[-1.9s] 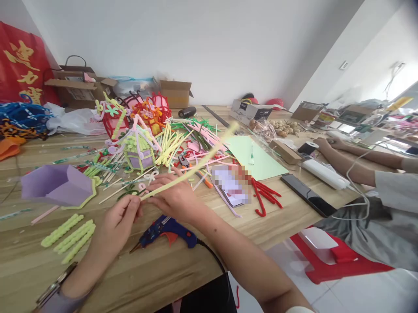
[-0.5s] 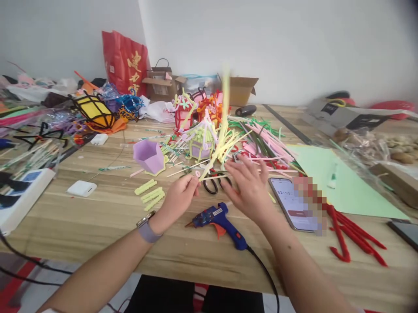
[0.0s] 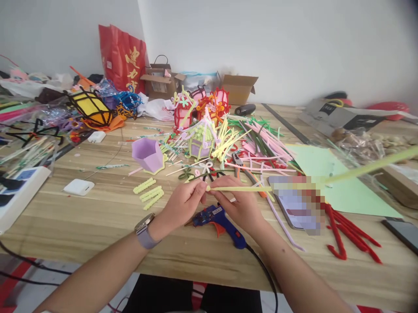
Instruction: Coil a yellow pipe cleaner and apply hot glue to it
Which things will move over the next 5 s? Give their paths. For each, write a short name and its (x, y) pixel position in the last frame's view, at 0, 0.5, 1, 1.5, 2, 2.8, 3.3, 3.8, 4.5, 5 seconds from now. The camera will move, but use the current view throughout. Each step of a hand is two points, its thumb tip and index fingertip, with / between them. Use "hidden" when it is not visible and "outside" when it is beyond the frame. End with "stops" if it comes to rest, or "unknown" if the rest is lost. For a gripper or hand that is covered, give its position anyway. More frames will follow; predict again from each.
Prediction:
long yellow pipe cleaner: (294, 185) (290, 176) (226, 160) (235, 163) (250, 154) (291, 192) (285, 216) (286, 228) (277, 158) (253, 152)
thin wooden stick: (216, 191) (222, 198) (220, 202) (221, 200) (217, 197) hidden hidden hidden hidden hidden
left hand: (206, 182)/(205, 201) (208, 185)/(204, 202) (212, 196)/(208, 203) (210, 194)/(209, 202) (216, 203)/(213, 194) (212, 191)/(207, 207) (210, 190)/(205, 205) (209, 188)/(205, 202) (208, 193)/(207, 199) (210, 194)/(206, 202)
right hand: (213, 190)/(207, 191) (213, 191)/(208, 192) (211, 188)/(215, 197) (213, 188)/(216, 191) (215, 193)/(216, 194) (216, 200)/(214, 204) (218, 198)/(214, 203) (220, 197)/(216, 203) (214, 191)/(213, 193) (211, 190)/(213, 193)

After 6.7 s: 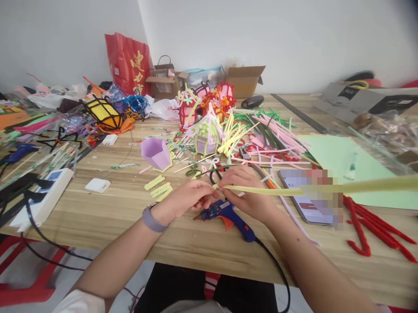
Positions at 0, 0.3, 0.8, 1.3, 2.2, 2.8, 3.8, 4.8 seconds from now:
long yellow pipe cleaner: (297, 190) (264, 231) (273, 232) (264, 236) (252, 184) (289, 209) (260, 214) (262, 202)
thin wooden stick: (225, 172) (224, 165) (223, 164) (220, 179) (217, 164) (220, 175) (229, 170) (233, 169)
left hand: (216, 189)/(218, 202) (220, 187)/(219, 195) (220, 182)/(215, 192) (205, 182)/(210, 185) (207, 172)/(211, 179) (213, 189)/(217, 186) (207, 178)/(211, 182) (210, 177)/(213, 185)
right hand: (222, 187)/(220, 191) (221, 189)/(217, 194) (220, 188)/(217, 193) (221, 192)/(213, 194) (222, 183)/(226, 187) (225, 183)/(227, 189) (220, 187)/(221, 195) (224, 185)/(225, 198)

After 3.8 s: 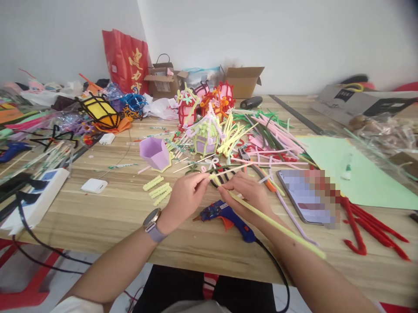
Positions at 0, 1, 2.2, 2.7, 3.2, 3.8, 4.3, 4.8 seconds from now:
long yellow pipe cleaner: (261, 215) (263, 202) (262, 190) (254, 192) (255, 173) (250, 166) (243, 171) (243, 168)
thin wooden stick: (230, 170) (233, 169) (232, 167) (229, 180) (241, 174) (244, 165) (237, 171) (233, 167)
short yellow pipe cleaner coil: (153, 183) (153, 183) (153, 183) (153, 183) (153, 183) (153, 183) (153, 184) (222, 190)
left hand: (208, 178)/(211, 182) (210, 178)/(213, 185) (210, 177)/(214, 183) (210, 188)/(217, 183) (217, 184)/(218, 190) (191, 172)/(192, 178) (165, 196)/(167, 200) (228, 189)/(223, 185)
right hand: (221, 187)/(222, 196) (225, 186)/(226, 199) (226, 181)/(227, 194) (227, 178)/(231, 188) (231, 176)/(229, 186) (240, 167)/(237, 169) (231, 175)/(230, 177) (225, 175)/(228, 182)

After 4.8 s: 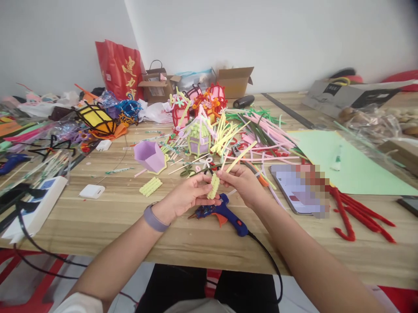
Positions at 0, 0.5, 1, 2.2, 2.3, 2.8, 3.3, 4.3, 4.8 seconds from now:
long yellow pipe cleaner: (233, 164) (228, 167) (233, 168) (211, 155) (207, 153) (209, 155) (195, 146) (220, 161) (214, 164)
thin wooden stick: (223, 164) (218, 167) (214, 165) (198, 150) (195, 148) (196, 151) (185, 144) (201, 153) (200, 161)
blue hot glue gun: (220, 209) (220, 209) (220, 209) (220, 209) (220, 209) (217, 207) (216, 208) (250, 172) (239, 172)
short yellow pipe cleaner coil: (212, 186) (206, 185) (200, 177) (189, 166) (186, 165) (185, 169) (170, 161) (184, 166) (184, 169)
left hand: (219, 185)/(215, 182) (220, 188)/(217, 188) (212, 181)/(210, 185) (201, 169)/(199, 172) (198, 167)/(197, 169) (200, 169)/(198, 172) (186, 162)/(182, 166) (196, 168)/(197, 178) (197, 170)/(197, 176)
right hand: (215, 172)/(219, 178) (211, 176)/(215, 175) (211, 176)/(212, 177) (220, 173)/(226, 181) (230, 188)/(235, 195) (240, 218)/(241, 223) (232, 221)/(231, 221) (235, 182)/(234, 183) (230, 179)/(229, 189)

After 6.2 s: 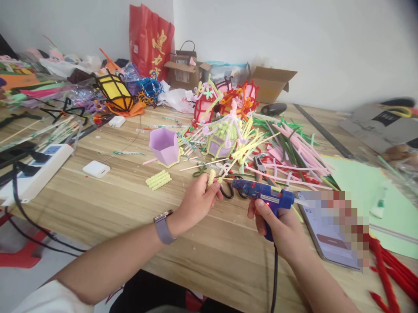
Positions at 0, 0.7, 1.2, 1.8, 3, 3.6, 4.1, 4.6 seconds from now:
right hand: (255, 198)/(251, 215) (253, 198)/(250, 216) (252, 198)/(250, 215) (254, 199)/(252, 212) (253, 200)/(256, 219) (253, 200)/(258, 222) stops

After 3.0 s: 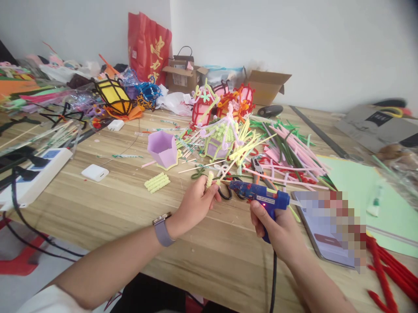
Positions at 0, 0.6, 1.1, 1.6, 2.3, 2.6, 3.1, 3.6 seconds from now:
long yellow pipe cleaner: (235, 183) (235, 182) (236, 183) (236, 182) (236, 184) (236, 187) (193, 122) (216, 149)
thin wooden stick: (223, 174) (223, 174) (223, 174) (223, 175) (224, 175) (228, 177) (169, 122) (203, 135)
blue hot glue gun: (263, 196) (262, 196) (263, 197) (263, 196) (264, 196) (269, 195) (239, 208) (213, 220)
short yellow pipe cleaner coil: (210, 179) (210, 179) (210, 179) (210, 179) (210, 179) (213, 182) (158, 146) (184, 155)
left hand: (219, 182)/(215, 192) (219, 183)/(215, 193) (219, 183)/(215, 192) (219, 183)/(216, 191) (221, 182)/(216, 192) (223, 186)/(218, 196) (173, 141)/(173, 151) (197, 157)/(195, 162)
right hand: (250, 200)/(254, 219) (249, 201)/(256, 222) (249, 201)/(255, 219) (250, 201)/(257, 220) (251, 200)/(258, 219) (254, 198)/(255, 215) (241, 252)/(226, 224) (235, 258)/(217, 240)

